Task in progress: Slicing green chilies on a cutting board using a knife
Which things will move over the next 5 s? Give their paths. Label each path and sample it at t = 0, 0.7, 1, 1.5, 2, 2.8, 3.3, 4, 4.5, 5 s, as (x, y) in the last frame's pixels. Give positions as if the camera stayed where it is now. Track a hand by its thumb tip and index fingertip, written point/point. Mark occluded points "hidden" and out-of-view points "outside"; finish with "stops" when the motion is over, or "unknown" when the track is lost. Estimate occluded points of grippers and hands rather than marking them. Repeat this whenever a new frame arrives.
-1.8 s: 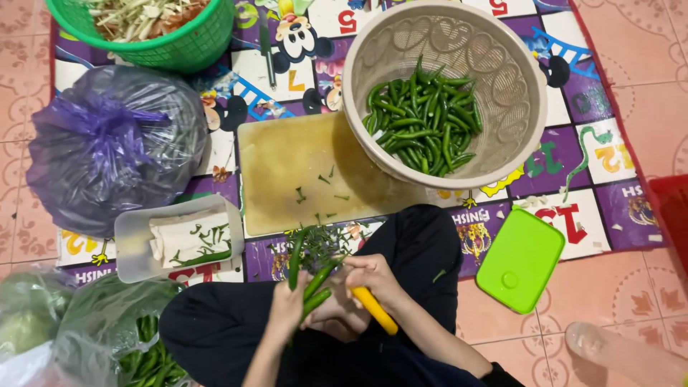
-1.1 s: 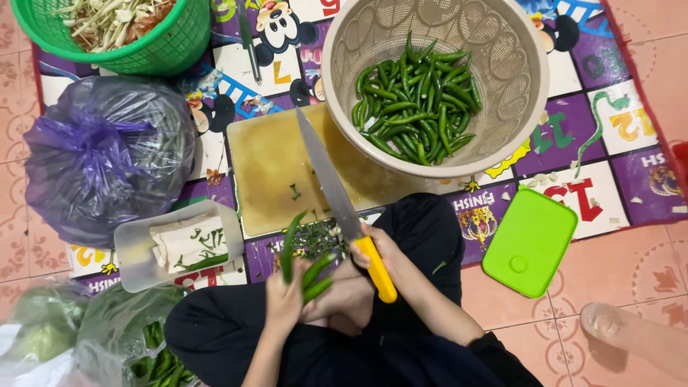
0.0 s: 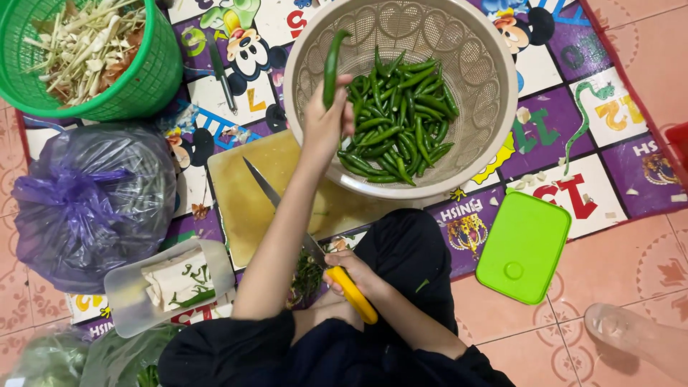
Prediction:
yellow-handled knife: (312, 245) (339, 236) (350, 227) (309, 240) (288, 243) (322, 227) (284, 217) (317, 284) (293, 246) (310, 244)
small bunch of green chilies: (332, 68) (209, 305) (276, 293) (288, 296) (292, 296) (294, 268) hidden hidden hidden hidden
left hand: (340, 89)/(348, 78) (245, 295)/(243, 284) (294, 273)/(287, 265) (303, 277)/(295, 275) (307, 283)/(298, 279) (341, 265)/(327, 253) (418, 111)/(398, 91) (417, 160)/(441, 123) (364, 131)/(360, 96) unknown
right hand: (327, 258)/(331, 268) (354, 243)/(355, 263) (373, 251)/(357, 262) (340, 292)/(332, 287) (317, 293)/(315, 296) (344, 249)/(344, 245) (335, 245)/(331, 241) (308, 279)/(304, 273) (310, 269)/(307, 262) (321, 263)/(326, 230)

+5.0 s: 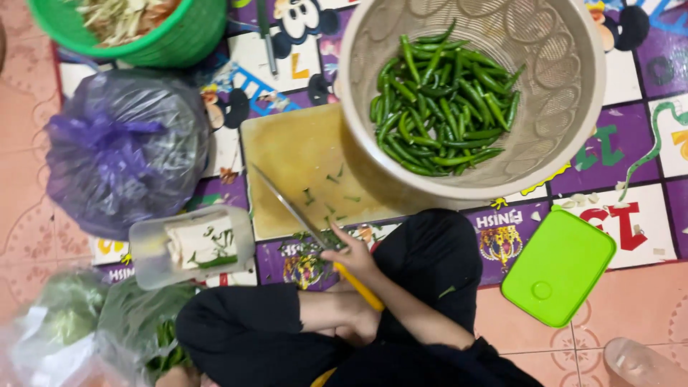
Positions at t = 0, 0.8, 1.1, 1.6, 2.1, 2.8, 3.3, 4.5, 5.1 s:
yellow-handled knife: (314, 234) (361, 208) (356, 212) (353, 213) (359, 210) (364, 208) (348, 229) (333, 263) (330, 246)
green chili: hidden hidden hidden hidden hidden hidden (198, 369) (297, 281) (319, 281)
right hand: (322, 256)/(332, 222) (370, 229)/(368, 209) (365, 232)/(362, 212) (364, 234)/(362, 215) (369, 228)/(368, 211) (373, 230)/(372, 213) (358, 254)/(358, 230) (348, 305)/(341, 262) (355, 299)/(348, 262)

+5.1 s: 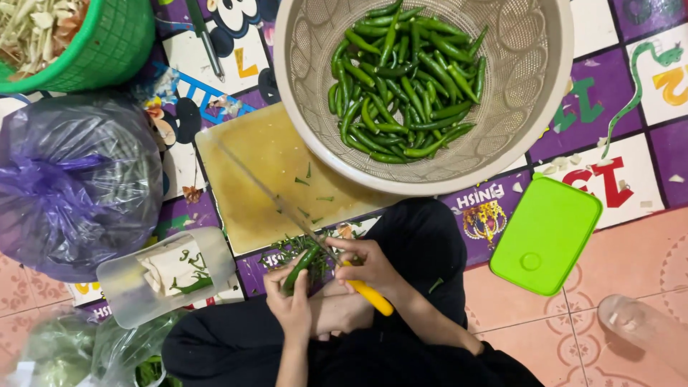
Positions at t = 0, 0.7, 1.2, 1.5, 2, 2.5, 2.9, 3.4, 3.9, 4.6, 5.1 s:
yellow-handled knife: (306, 229) (322, 218) (315, 210) (319, 222) (378, 239) (304, 242) (300, 244) (287, 235) (318, 240) (359, 264) (327, 240)
green chili: (302, 266) (304, 263) (314, 284) (301, 261) (355, 208) hidden hidden hidden hidden hidden hidden
green chili: hidden hidden hidden (328, 320) (330, 283) (331, 253) (296, 268) (284, 283) (300, 303) (280, 283) hidden
left hand: (304, 272)/(291, 274) (304, 266)/(295, 265) (322, 288)/(309, 286) (298, 267)/(294, 265) (347, 206)/(313, 143) (340, 266)/(331, 251) (300, 265)/(290, 250) (277, 281)/(273, 284) (305, 307)/(298, 306) (284, 274)/(273, 273) (368, 165)/(261, 129)
right hand: (340, 277)/(328, 241) (364, 286)/(343, 238) (371, 277)/(347, 259) (361, 272)/(349, 248) (390, 240)/(383, 236) (358, 299)/(342, 250) (356, 300)/(342, 250) (340, 291)/(327, 266) (369, 271)/(368, 290) (362, 262)/(365, 225) (366, 252)/(368, 221)

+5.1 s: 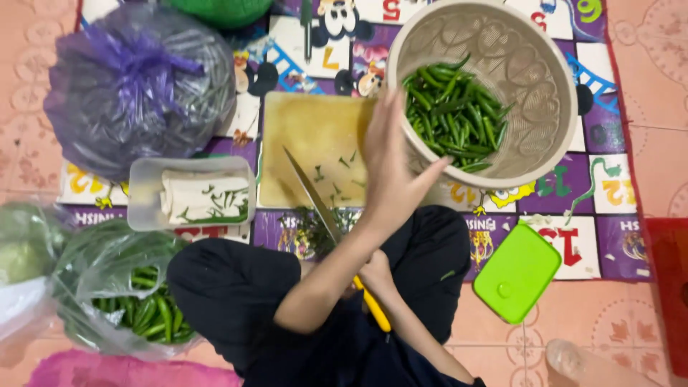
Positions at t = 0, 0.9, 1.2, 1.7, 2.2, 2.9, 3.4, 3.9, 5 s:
yellow-handled knife: (333, 234) (230, 239) (240, 238) (237, 241) (312, 206) (446, 171) (447, 177) (438, 176) (438, 176)
beige plastic basket of chilies: (480, 94) (480, 94) (480, 94) (560, 144) (530, 125) stops
loose chili stems: (338, 175) (338, 175) (338, 175) (338, 175) (338, 175) (333, 174) (312, 223) hidden hidden
left hand: (444, 158)/(392, 97) (268, 246)/(272, 264) (270, 246)/(273, 260) (265, 248)/(268, 261) (329, 223)/(331, 238) (326, 158)/(306, 144) (332, 244)/(328, 222) (327, 219)/(327, 214) (316, 251)/(316, 238)
right hand: (360, 258)/(370, 231) (490, 187)/(539, 199) (515, 174)/(516, 163) (609, 226)/(617, 228) (378, 278)/(403, 232) (454, 222)/(470, 218) (467, 223)/(471, 225) (394, 211)/(400, 198) (443, 278)/(469, 257)

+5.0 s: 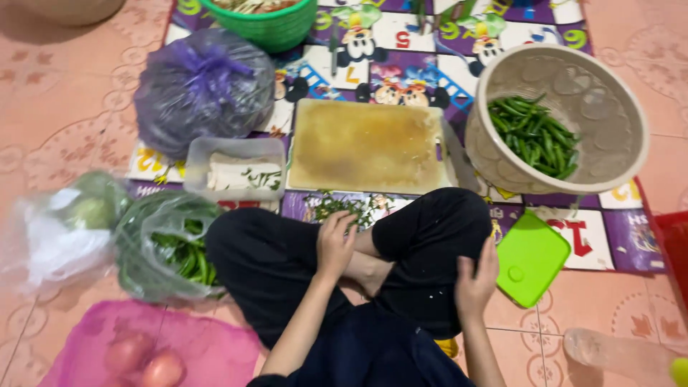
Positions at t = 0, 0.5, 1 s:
left hand: (354, 229)/(354, 218) (337, 239)/(335, 224) (307, 208)/(310, 191)
right hand: (464, 261)/(487, 242) (397, 290)/(396, 277) (446, 242)/(465, 209)

